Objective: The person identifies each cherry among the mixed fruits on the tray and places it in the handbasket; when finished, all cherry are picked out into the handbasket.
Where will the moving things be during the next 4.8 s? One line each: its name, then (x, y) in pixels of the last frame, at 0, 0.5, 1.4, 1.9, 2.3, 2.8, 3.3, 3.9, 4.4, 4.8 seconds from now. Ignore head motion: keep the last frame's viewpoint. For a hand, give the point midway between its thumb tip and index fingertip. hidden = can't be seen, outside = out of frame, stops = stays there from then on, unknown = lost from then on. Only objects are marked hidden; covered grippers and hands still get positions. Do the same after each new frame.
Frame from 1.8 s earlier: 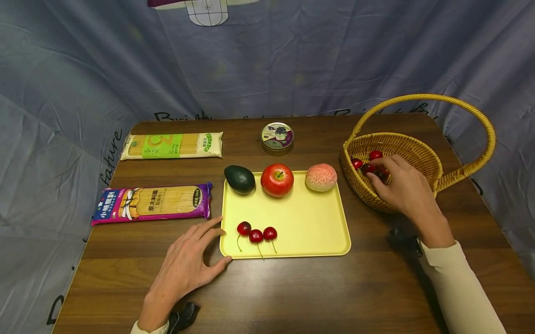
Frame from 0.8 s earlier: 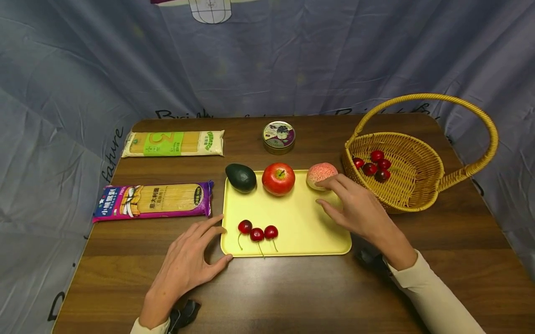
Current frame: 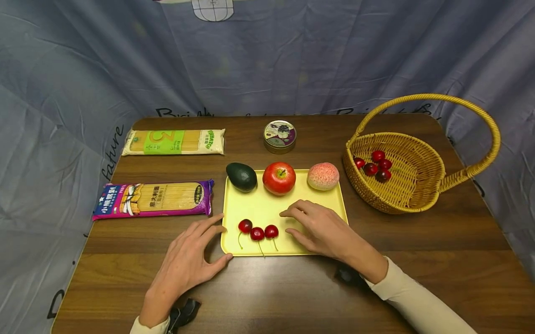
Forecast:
red cherry with stem: (272, 232) (271, 233) (279, 232) (299, 215) (321, 202) (347, 190) (369, 179) (381, 172) (378, 174) (377, 176)
right hand: (290, 226) (277, 236) (283, 237) (303, 220) (326, 207) (351, 194) (376, 181) (387, 173) (382, 176) (380, 178)

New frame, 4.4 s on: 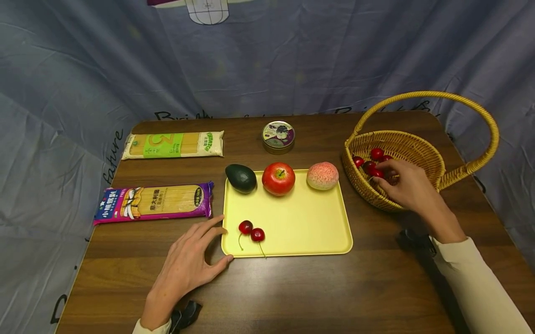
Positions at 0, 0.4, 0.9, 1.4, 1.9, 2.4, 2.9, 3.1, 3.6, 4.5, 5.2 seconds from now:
red cherry with stem: (257, 235) (257, 235) (257, 235) (257, 235) (257, 235) (257, 235) (257, 235) (257, 235) (258, 235) (273, 226) (319, 192)
right hand: (382, 174) (380, 176) (381, 172) (369, 165) (329, 180) (296, 206) (272, 233) (266, 239) (262, 244) (276, 231) (324, 196)

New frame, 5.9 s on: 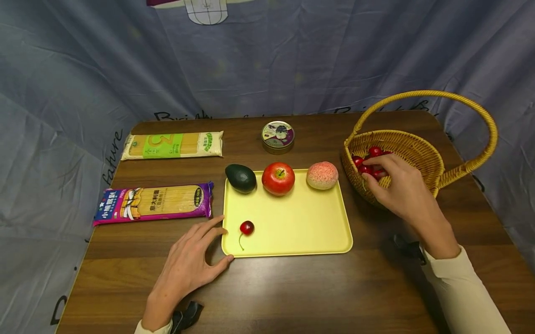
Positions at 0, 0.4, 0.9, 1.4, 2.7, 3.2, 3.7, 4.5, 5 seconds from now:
right hand: (372, 171) (379, 162) (373, 166) (374, 169) (324, 176) (288, 196) (263, 219) (252, 236) (258, 231)

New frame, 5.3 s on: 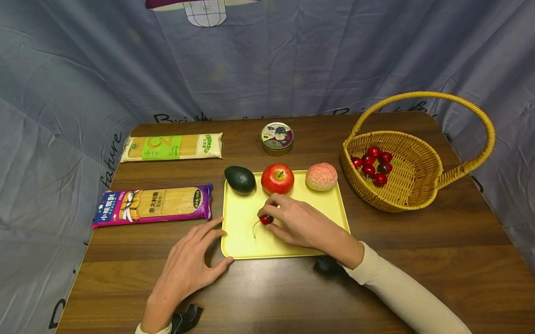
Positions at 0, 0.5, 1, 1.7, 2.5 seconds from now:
red cherry with curved stem: (266, 218) (295, 199) (326, 181) (362, 169) (377, 173)
right hand: (269, 224) (296, 204) (331, 186) (368, 171) (383, 174)

